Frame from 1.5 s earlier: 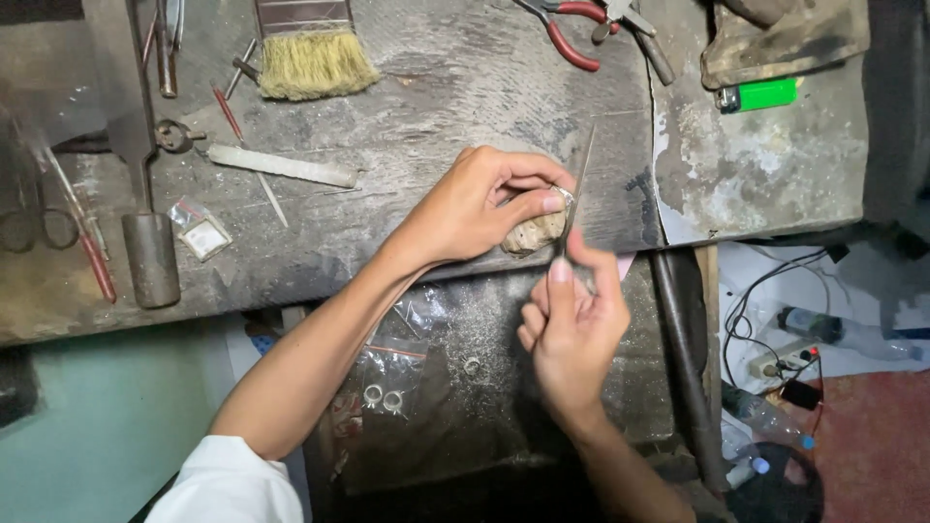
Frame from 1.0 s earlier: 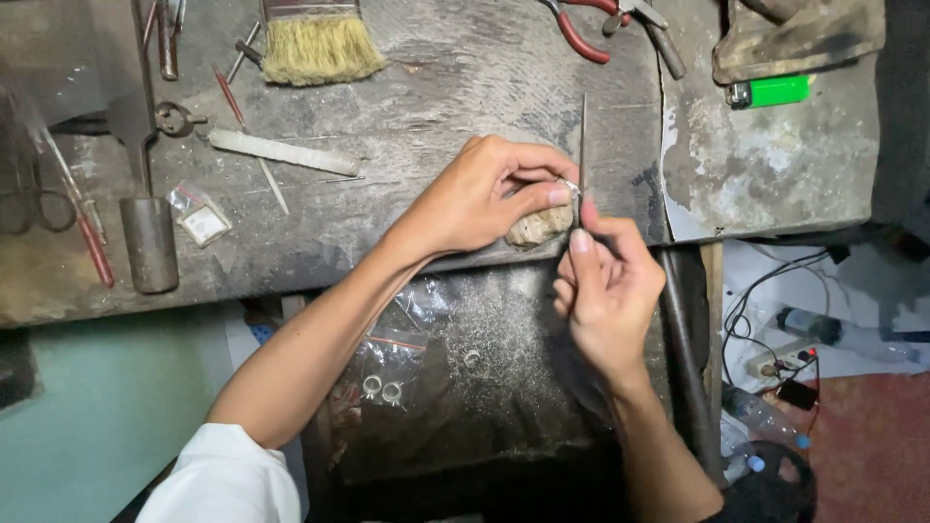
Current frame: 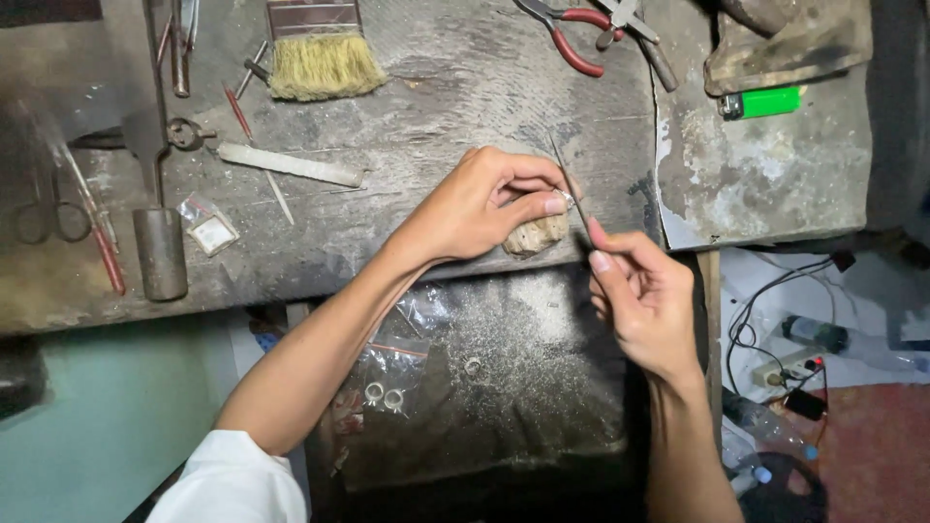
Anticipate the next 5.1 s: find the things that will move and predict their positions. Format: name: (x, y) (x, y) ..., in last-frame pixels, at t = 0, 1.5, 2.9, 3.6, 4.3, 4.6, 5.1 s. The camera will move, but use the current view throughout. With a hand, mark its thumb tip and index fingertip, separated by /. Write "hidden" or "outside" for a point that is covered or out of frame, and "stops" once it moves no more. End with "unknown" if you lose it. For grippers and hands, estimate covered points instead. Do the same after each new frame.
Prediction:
needle file with red handle: (584, 218) (573, 237) (586, 197) (579, 222) (578, 210) (586, 205) (588, 198)
right hand: (595, 257)/(584, 240) (558, 292)/(575, 248) (563, 255)/(575, 226) (561, 285)/(566, 256) (554, 263)/(567, 234) (553, 254)/(572, 231) (562, 249)/(575, 222)

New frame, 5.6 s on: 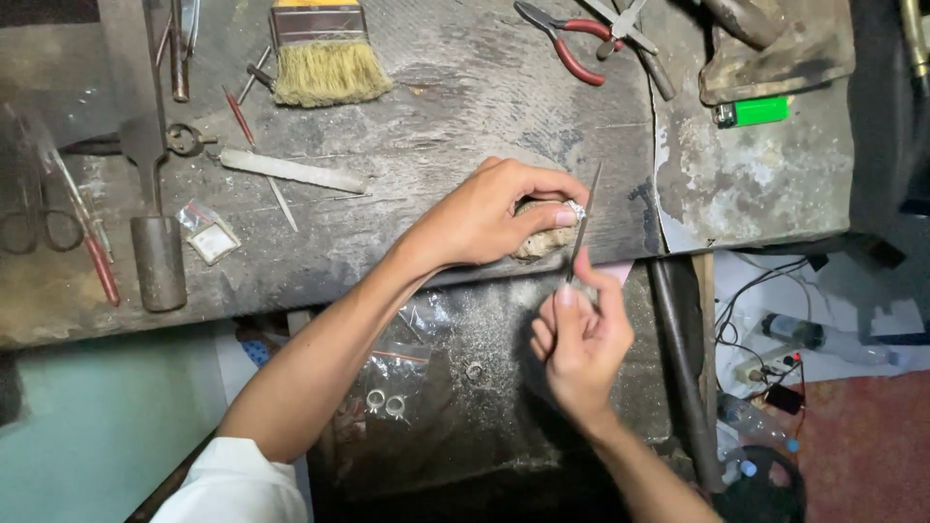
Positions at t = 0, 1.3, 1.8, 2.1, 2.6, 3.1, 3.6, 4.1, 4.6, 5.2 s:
needle file with red handle: (577, 245) (563, 253) (542, 265) (534, 264) (542, 243) (551, 229) (551, 221) (544, 246) (547, 231) (537, 247)
small silver ring: (575, 211) (551, 204) stops
left hand: (573, 217)/(593, 207) (539, 203)/(558, 194) (543, 204)/(555, 194) (537, 200)/(546, 202) (540, 200)/(550, 202) (536, 203)/(546, 202) (553, 206)/(546, 209) (536, 203)/(541, 208) (535, 202)/(536, 212) (544, 203)/(544, 219)
right hand: (566, 292)/(566, 261) (560, 317)/(567, 276) (534, 321)/(544, 284) (518, 322)/(523, 294) (514, 304)/(518, 281) (532, 297)/(529, 274) (536, 286)/(529, 265) (534, 306)/(537, 277) (535, 291)/(536, 262) (518, 305)/(510, 287)

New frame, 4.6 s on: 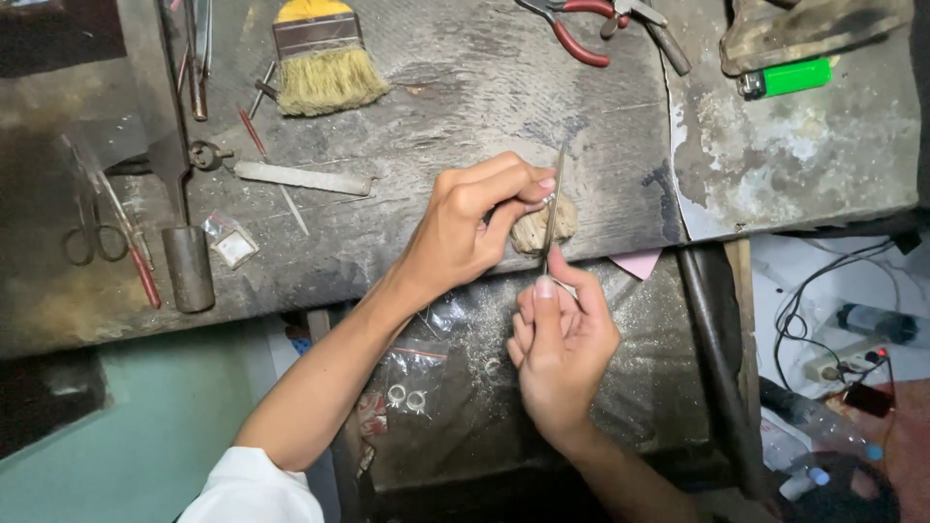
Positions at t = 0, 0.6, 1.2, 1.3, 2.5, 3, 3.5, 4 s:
needle file with red handle: (552, 224) (542, 241) (533, 254) (554, 208) (557, 224) (558, 206) (563, 247) (561, 264)
right hand: (541, 285)/(543, 256) (523, 301)/(514, 282) (512, 305)/(517, 287) (538, 258)/(540, 241) (559, 287)/(547, 270) (563, 263)/(557, 247) (565, 301)/(557, 282) (562, 316)/(546, 307)

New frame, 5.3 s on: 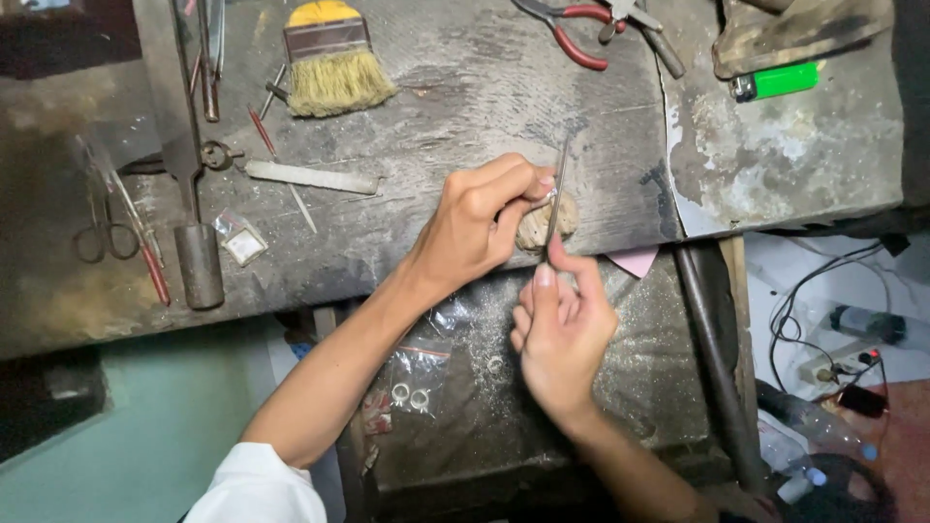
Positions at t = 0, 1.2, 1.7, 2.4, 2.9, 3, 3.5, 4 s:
needle file with red handle: (554, 218) (536, 241) (533, 237) (540, 225) (549, 212) (534, 251) (544, 237) (552, 218)
left hand: (541, 191)/(539, 204) (522, 191)/(525, 210) (527, 190)/(527, 207) (530, 188)/(528, 208) (531, 188)/(524, 206) stops
right hand: (546, 273)/(535, 256) (511, 297)/(518, 272) (500, 297)/(512, 273) (508, 269)/(524, 255) (525, 267)/(534, 247) (507, 313)/(517, 285) (528, 300)/(518, 280) (545, 279)/(532, 255)

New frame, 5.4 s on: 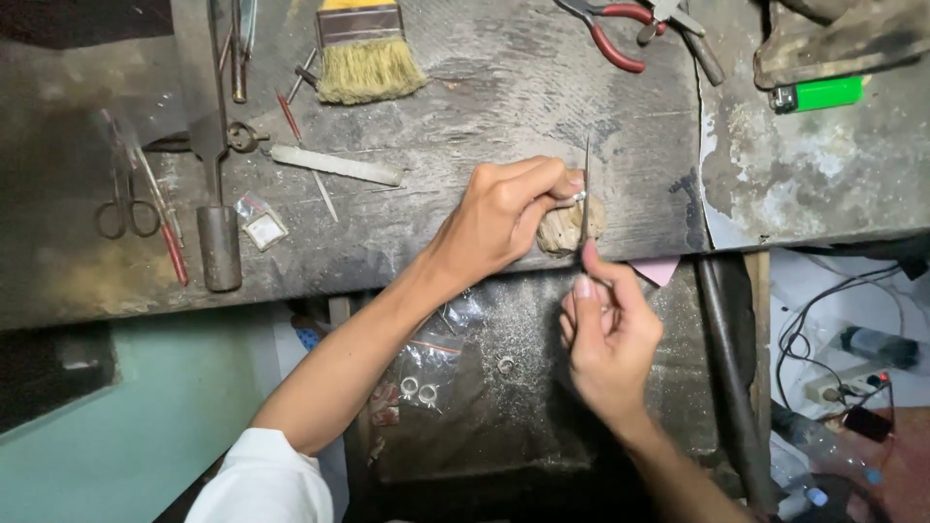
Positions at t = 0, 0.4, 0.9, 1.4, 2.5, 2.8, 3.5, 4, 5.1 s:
needle file with red handle: (586, 224) (583, 260) (582, 235) (582, 207) (578, 206) (578, 208) (552, 242) (548, 244) (581, 209)
left hand: (569, 193)/(566, 201) (559, 191)/(546, 211) (556, 189)/(547, 211) (567, 190)/(562, 208) (568, 187)/(558, 210) (567, 188)/(560, 210) (566, 186)/(550, 209) (567, 185)/(552, 211) (561, 186)/(559, 212)
right hand: (585, 284)/(571, 264) (577, 324)/(573, 297) (564, 300)/(562, 271) (572, 260)/(563, 240) (555, 257)/(557, 238) (555, 257)/(561, 237) (519, 289)/(537, 267) (514, 293)/(533, 277) (561, 267)/(567, 245)

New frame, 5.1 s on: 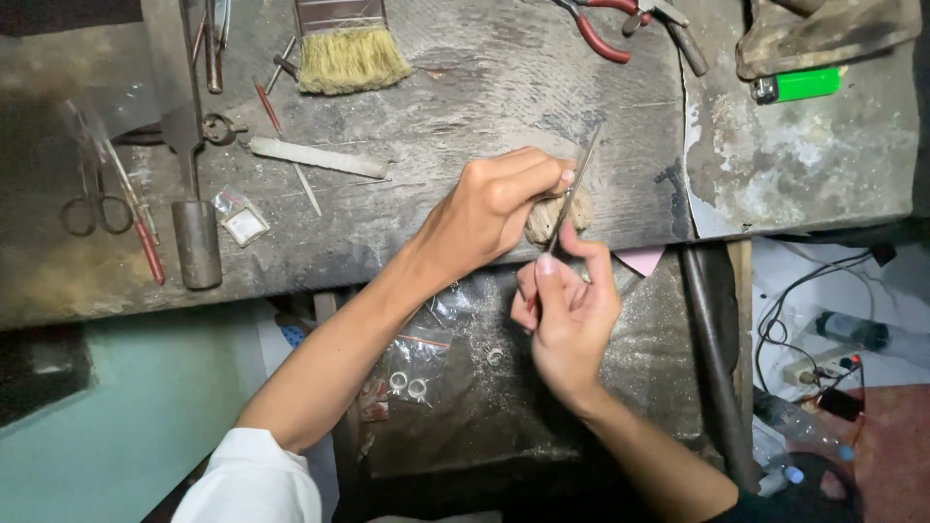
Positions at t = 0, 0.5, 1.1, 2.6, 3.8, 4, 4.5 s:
needle file with red handle: (568, 202) (565, 211) (615, 224) (547, 242) (556, 209) stops
left hand: (548, 178)/(546, 204) (545, 178)/(547, 206) (545, 180)/(561, 184) (543, 182)/(550, 186) stops
right hand: (549, 260)/(554, 238) (550, 272)/(549, 247) (605, 287)/(621, 245) (528, 303)/(536, 272) (524, 262)/(541, 251) (518, 252)/(538, 246) (532, 261)/(547, 242)

